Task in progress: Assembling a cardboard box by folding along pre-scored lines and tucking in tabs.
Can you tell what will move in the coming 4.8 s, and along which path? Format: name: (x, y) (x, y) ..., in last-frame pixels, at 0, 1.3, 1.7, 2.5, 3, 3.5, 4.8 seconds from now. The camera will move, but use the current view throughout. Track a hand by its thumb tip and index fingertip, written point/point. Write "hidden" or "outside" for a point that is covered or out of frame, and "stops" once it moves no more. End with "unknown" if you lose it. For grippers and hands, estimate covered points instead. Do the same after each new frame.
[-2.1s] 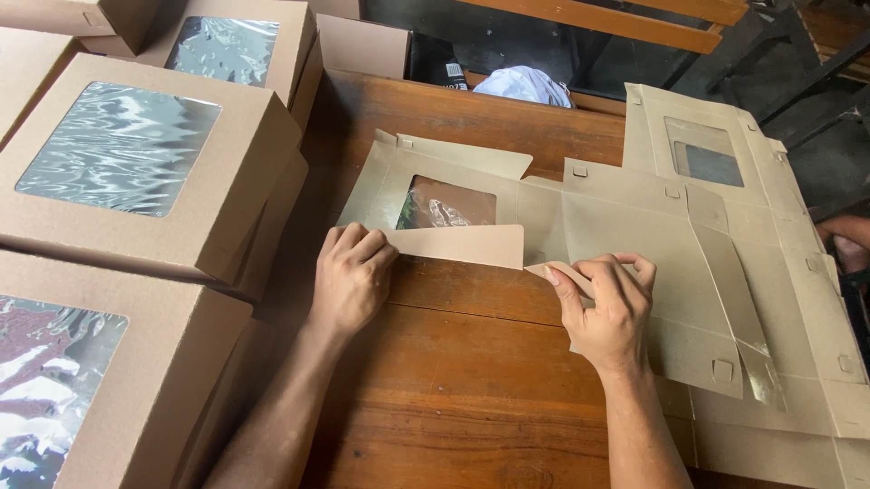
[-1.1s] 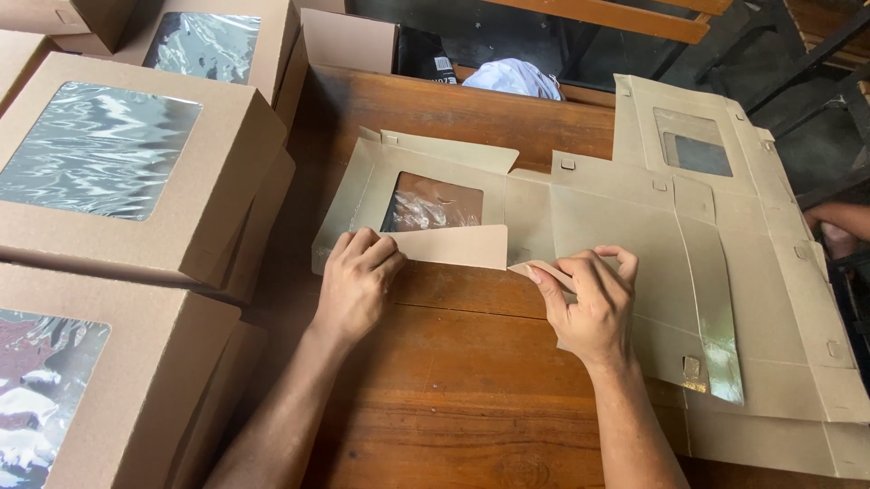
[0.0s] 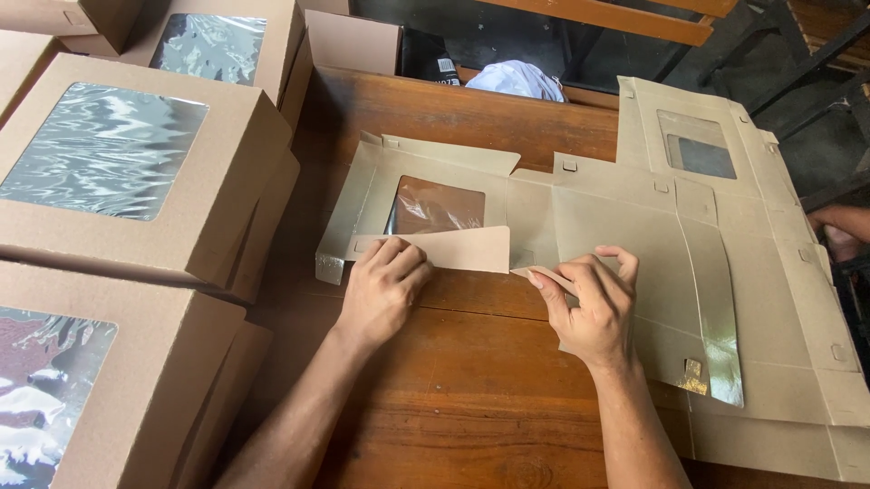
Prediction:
left hand: (431, 263)/(424, 276) (454, 271)/(445, 283) (461, 276)/(450, 288) (467, 279)/(460, 288) (479, 270)/(472, 277) (487, 277)/(478, 287) (451, 254)/(443, 264)
right hand: (531, 271)/(553, 279) (517, 278)/(538, 285) (512, 281)/(533, 286) (505, 286)/(526, 290) (502, 278)/(523, 281) (507, 279)/(526, 280) (518, 276)/(538, 277)

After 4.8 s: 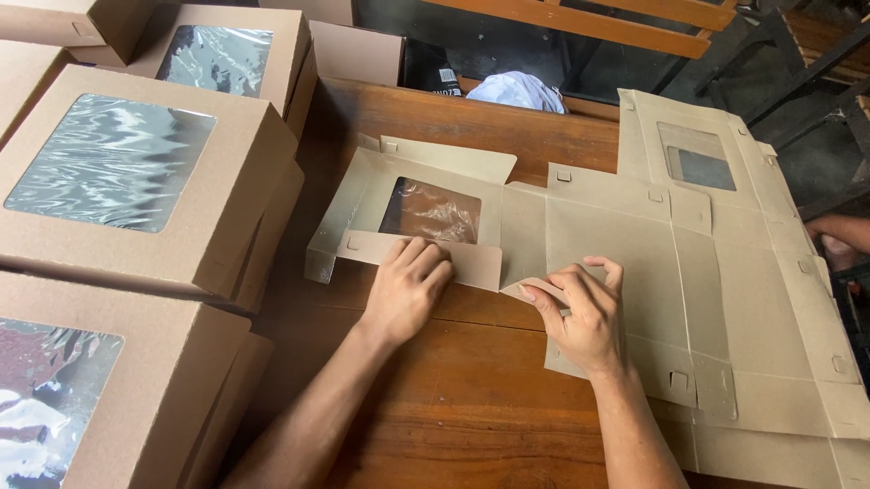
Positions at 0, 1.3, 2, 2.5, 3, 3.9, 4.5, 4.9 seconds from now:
left hand: (455, 266)/(447, 275) (446, 262)/(441, 271) (419, 255)/(417, 268) (402, 268)/(415, 236) (489, 298)/(498, 284) (488, 309)/(488, 298) (487, 311)/(484, 305) (484, 295)/(480, 293)
right hand: (522, 288)/(542, 289) (536, 308)/(537, 310) (542, 304)/(548, 305) (535, 302)/(537, 299) (522, 288)/(537, 257) (502, 301)/(509, 284) (492, 301)/(511, 277) (493, 302)/(513, 278)

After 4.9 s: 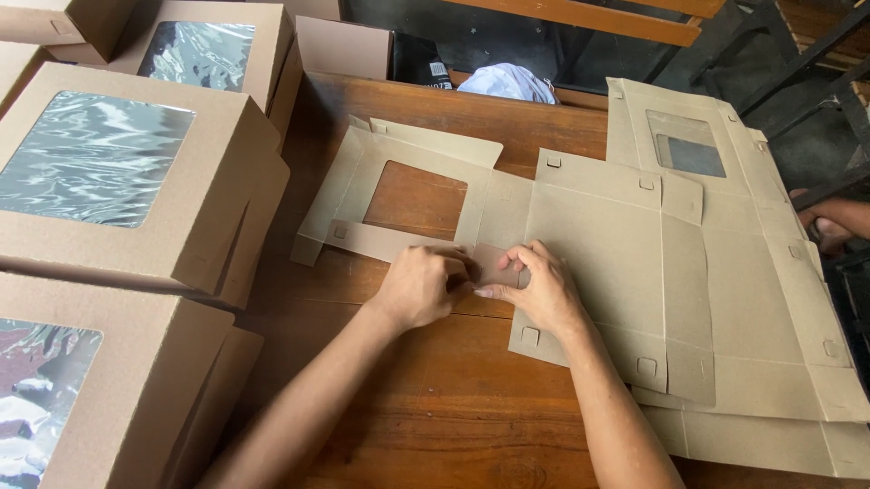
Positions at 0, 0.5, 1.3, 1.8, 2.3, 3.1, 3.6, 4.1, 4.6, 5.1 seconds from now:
left hand: (472, 286)/(468, 284) (476, 287)/(479, 267) (485, 290)/(485, 243) (476, 292)/(486, 249) (476, 296)/(480, 255) stops
right hand: (482, 294)/(501, 269) (487, 299)/(513, 243) (490, 297)/(511, 244) (490, 298)/(511, 242) (495, 303)/(511, 245) (494, 301)/(512, 245) (485, 300)/(512, 243) (473, 296)/(509, 242) (465, 292)/(509, 241) (461, 288)/(510, 240)

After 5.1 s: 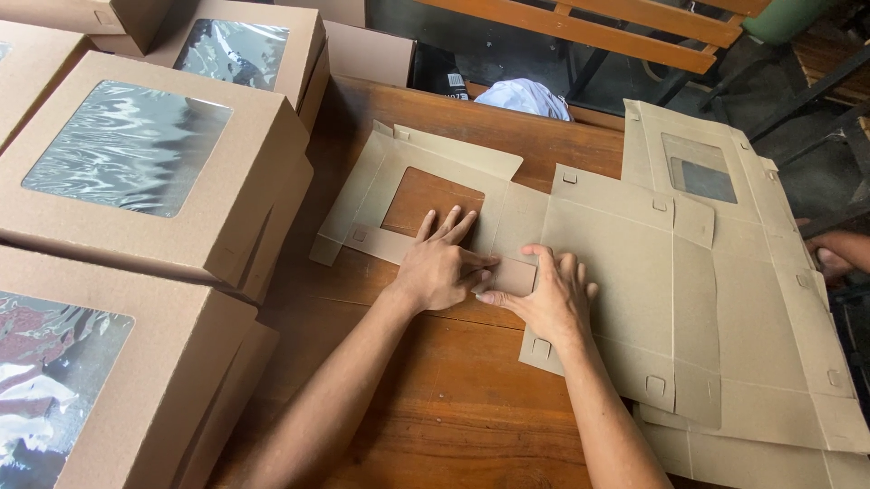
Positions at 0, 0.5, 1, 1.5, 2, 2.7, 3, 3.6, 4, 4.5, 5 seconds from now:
left hand: (487, 279)/(496, 265) (487, 278)/(496, 265) (487, 277)/(496, 264) (498, 264)/(494, 272) (500, 264)/(498, 267) (502, 268)/(498, 265) (503, 269)/(499, 265) stops
right hand: (477, 296)/(527, 252) (475, 295)/(524, 251) (471, 294)/(521, 250) (469, 292)/(520, 249) (468, 286)/(518, 250) (465, 287)/(514, 248) stops

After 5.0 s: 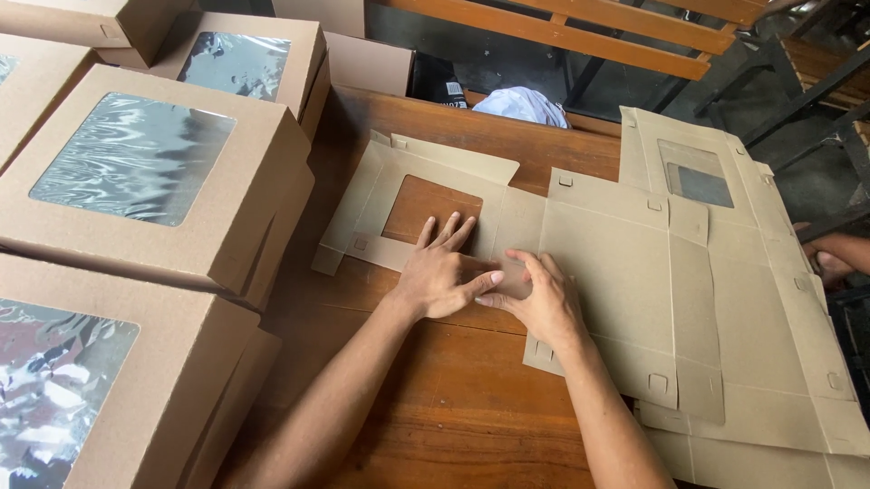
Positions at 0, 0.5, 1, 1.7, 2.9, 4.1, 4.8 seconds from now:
unfolded cardboard box blank with window: (542, 243) (542, 243) (541, 243) (541, 244) (540, 244) (524, 243) (524, 242)
left hand: (504, 279)/(500, 269) (503, 278)/(500, 268) (504, 280)/(499, 268) (503, 281)/(500, 268) (503, 283)/(500, 269) (480, 289)/(477, 257) (469, 289)/(472, 258)
right hand: (479, 299)/(507, 253) (488, 307)/(513, 253) (494, 310)/(520, 246) (500, 311)/(537, 243) (507, 311)/(537, 245) (511, 328)/(531, 264) (514, 382)/(521, 286)

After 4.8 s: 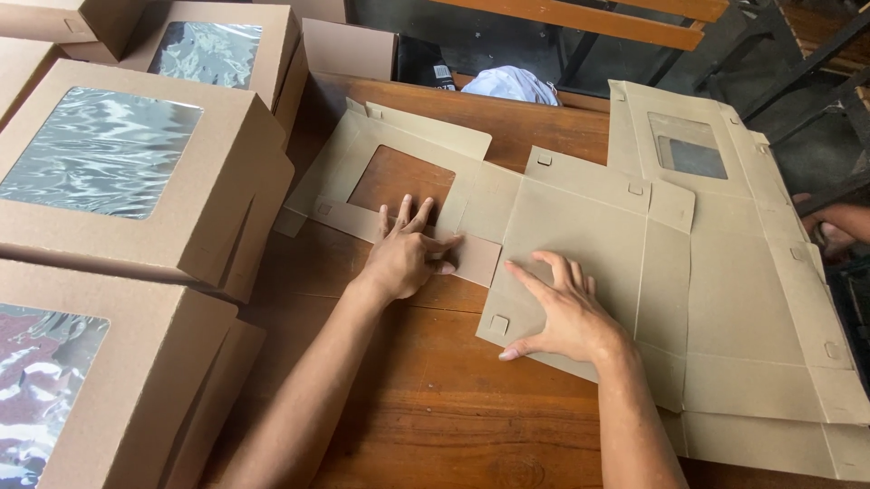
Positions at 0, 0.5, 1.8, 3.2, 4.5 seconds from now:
left hand: (456, 273)/(459, 242) (462, 275)/(462, 241) (469, 277)/(468, 239) (478, 279)/(474, 242) (492, 284)/(475, 241)

